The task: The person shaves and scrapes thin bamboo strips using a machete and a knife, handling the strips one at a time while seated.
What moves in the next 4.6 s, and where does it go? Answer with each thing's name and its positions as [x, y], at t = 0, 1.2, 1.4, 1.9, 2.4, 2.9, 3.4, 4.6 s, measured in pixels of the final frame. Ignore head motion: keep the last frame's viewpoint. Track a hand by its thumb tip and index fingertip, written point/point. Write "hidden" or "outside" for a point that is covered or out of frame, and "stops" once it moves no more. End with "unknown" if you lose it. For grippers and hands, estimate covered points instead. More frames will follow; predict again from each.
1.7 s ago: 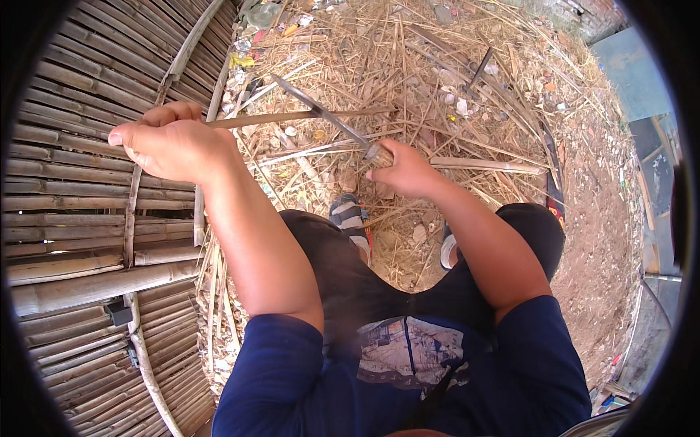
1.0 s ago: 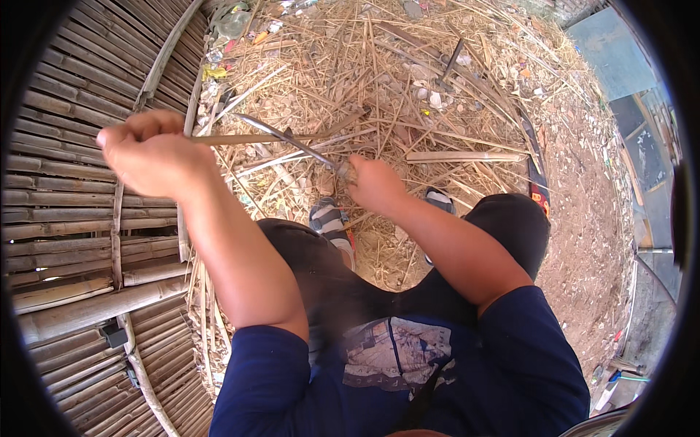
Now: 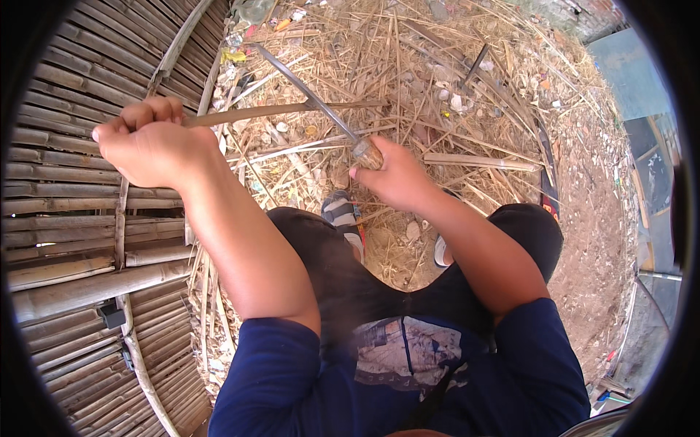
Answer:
machete with wooden handle: [323, 107] [333, 112] [343, 81] [339, 89] [316, 89] [326, 101] [339, 107] [334, 114]
long thin bamboo strip: [282, 108] [286, 107] [284, 114] [294, 103] [280, 107] [292, 104] stops
left hand: [116, 124]/[134, 130] [108, 127]/[132, 119] [82, 151]/[101, 141] [96, 133]/[118, 138] [97, 138]/[123, 138] [98, 131]/[125, 132] [104, 129]/[130, 132] [111, 120]/[134, 126]
right hand: [356, 171]/[362, 147] [363, 166]/[367, 148] [365, 154]/[372, 135] [366, 160]/[376, 140] [359, 164]/[365, 144] [364, 162]/[369, 143] [367, 155]/[375, 138] [367, 166]/[373, 146]

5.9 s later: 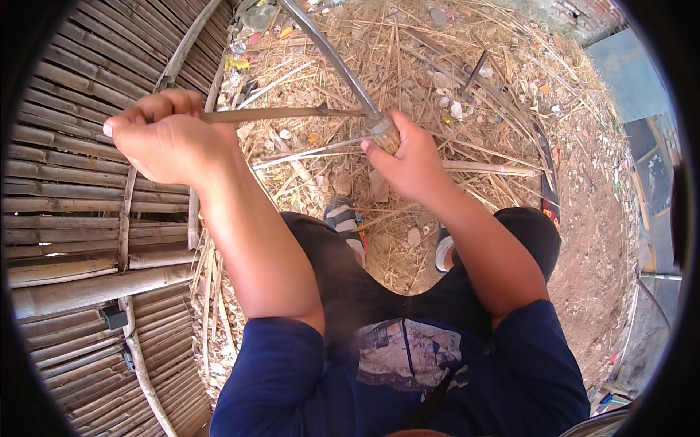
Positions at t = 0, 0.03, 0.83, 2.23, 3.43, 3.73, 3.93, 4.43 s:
machete with wooden handle: [348, 76] [344, 78] [344, 118] [352, 81] [340, 123] [368, 87] [369, 71] [351, 101]
left hand: [121, 124]/[152, 118] [121, 125]/[152, 118] [103, 116]/[150, 98] [123, 118]/[155, 106] [116, 119]/[132, 104] [118, 102]/[153, 86] [122, 110]/[161, 100] [127, 118]/[160, 115]
right hand: [366, 150]/[376, 136] [364, 149]/[374, 134] [371, 166]/[377, 152] [369, 155]/[376, 140] [368, 173]/[373, 161] [383, 148]/[390, 137] [375, 145]/[383, 126] [370, 164]/[377, 149]

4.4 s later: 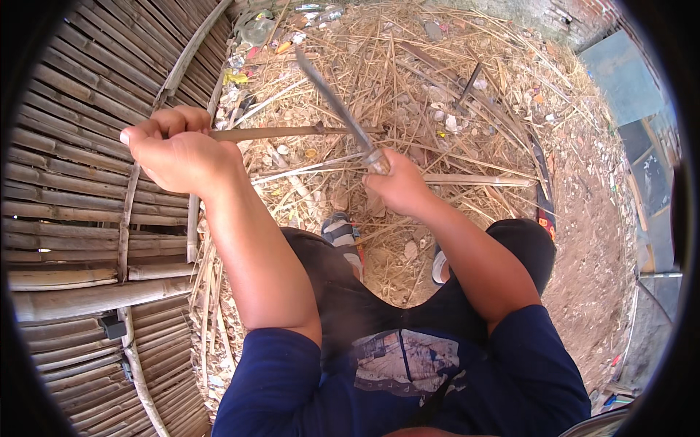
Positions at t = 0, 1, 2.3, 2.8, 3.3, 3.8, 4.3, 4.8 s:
machete with wooden handle: [347, 118] [344, 140] [339, 145] [378, 94] [391, 83] [317, 149] [318, 153] [327, 109]
long thin bamboo strip: [295, 131] [298, 129] [296, 131] [289, 141] [282, 140] [278, 142] [286, 148] [285, 129]
left hand: [130, 135]/[163, 133] [127, 115]/[168, 107] [151, 102]/[183, 115] [84, 153]/[115, 152] [82, 157]/[104, 162] [88, 154]/[122, 160] [113, 132]/[146, 143] [94, 163]/[126, 162]
right hand: [365, 180]/[372, 165] [377, 179]/[388, 166] [373, 189]/[381, 171] [379, 154]/[388, 148] [391, 143]/[397, 130] [364, 190]/[369, 173] [364, 189]/[370, 176] [364, 174]/[372, 155]

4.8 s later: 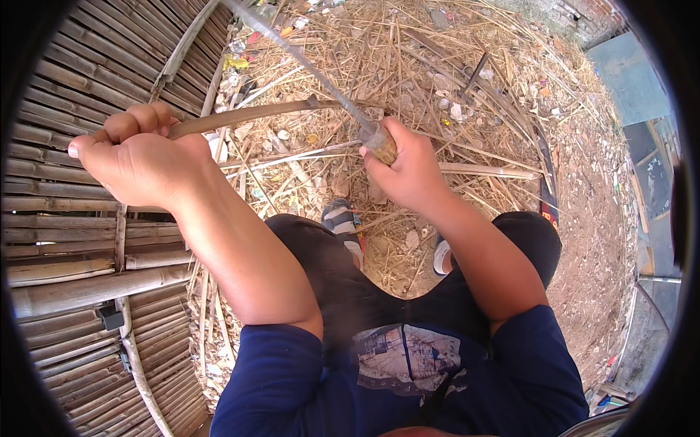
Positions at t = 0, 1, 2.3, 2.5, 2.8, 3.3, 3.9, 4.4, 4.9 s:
machete with wooden handle: [332, 90] [338, 118] [339, 105] [334, 110] [368, 88] [369, 94] [357, 116] [353, 127] [366, 130]
long thin bamboo strip: [287, 107] [298, 106] [232, 147] [221, 160] [229, 137] [242, 121] [267, 164] [274, 168] [287, 183]
right hand: [369, 159]/[378, 139] [371, 171]/[373, 152] [407, 146]/[415, 127] [409, 149]/[416, 132] [418, 142]/[423, 126] [434, 136]/[439, 126] [429, 151]/[428, 139] [431, 142]/[427, 133] [428, 159]/[421, 144]

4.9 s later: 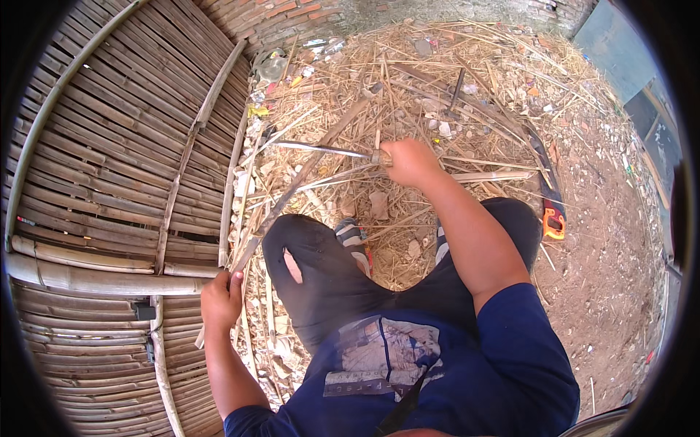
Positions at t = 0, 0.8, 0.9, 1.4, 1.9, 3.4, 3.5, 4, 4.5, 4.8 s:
machete with wooden handle: [341, 152] [309, 170] [330, 146] [376, 126] [382, 153] [364, 166] [346, 165] [387, 194] [395, 112] [423, 69]
long thin bamboo strip: [287, 197] [272, 184] [275, 182] [280, 204] [280, 201] [285, 200] [285, 199] [289, 203] [235, 140] [248, 143]
left hand: [239, 273]/[232, 288] [230, 283]/[232, 297] [227, 280]/[227, 294] [226, 238]/[210, 252] [236, 215]/[218, 226] [230, 209]/[212, 221] [230, 209]/[212, 222] [231, 214]/[213, 224] [204, 183]/[197, 203] [222, 195]/[219, 213]
right hand: [394, 167]/[387, 156] [364, 173]/[364, 165] [376, 163]/[375, 155] [391, 165]/[398, 158] [386, 177]/[396, 172] [376, 201]/[381, 192] [377, 202]/[381, 190] [390, 222]/[394, 220] [385, 156]/[391, 151] [415, 115]/[424, 110]

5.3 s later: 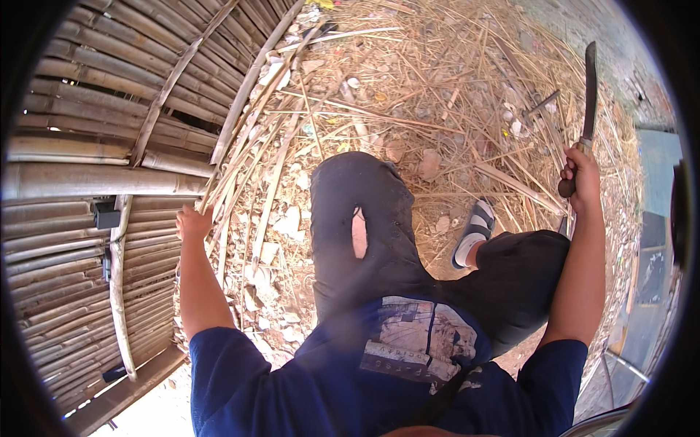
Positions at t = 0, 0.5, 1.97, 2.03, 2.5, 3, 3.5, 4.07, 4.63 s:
machete with wooden handle: [588, 118] [605, 168] [547, 194] [555, 189] [561, 189] [504, 177] [499, 173] [526, 143] [564, 93]
wide pale bamboo slat: [518, 187] [518, 187] [518, 187] [518, 187] [518, 187] [518, 187] [518, 187] [523, 150] [564, 120]
left hand: [212, 205]/[191, 206] [275, 270]/[276, 269] [260, 270]/[257, 269] [260, 269]/[257, 268] [258, 273]/[254, 272] [258, 276]/[255, 275] [254, 279]/[251, 278] [257, 174]/[256, 179] [555, 62]/[551, 60]
right hand: [568, 147]/[573, 151] [588, 204]/[592, 203] [556, 210]/[557, 212] [558, 208]/[558, 211] [557, 213]/[560, 213] [518, 210]/[522, 199] [514, 198]/[514, 187] [542, 177]/[543, 158] [572, 162]/[553, 117]

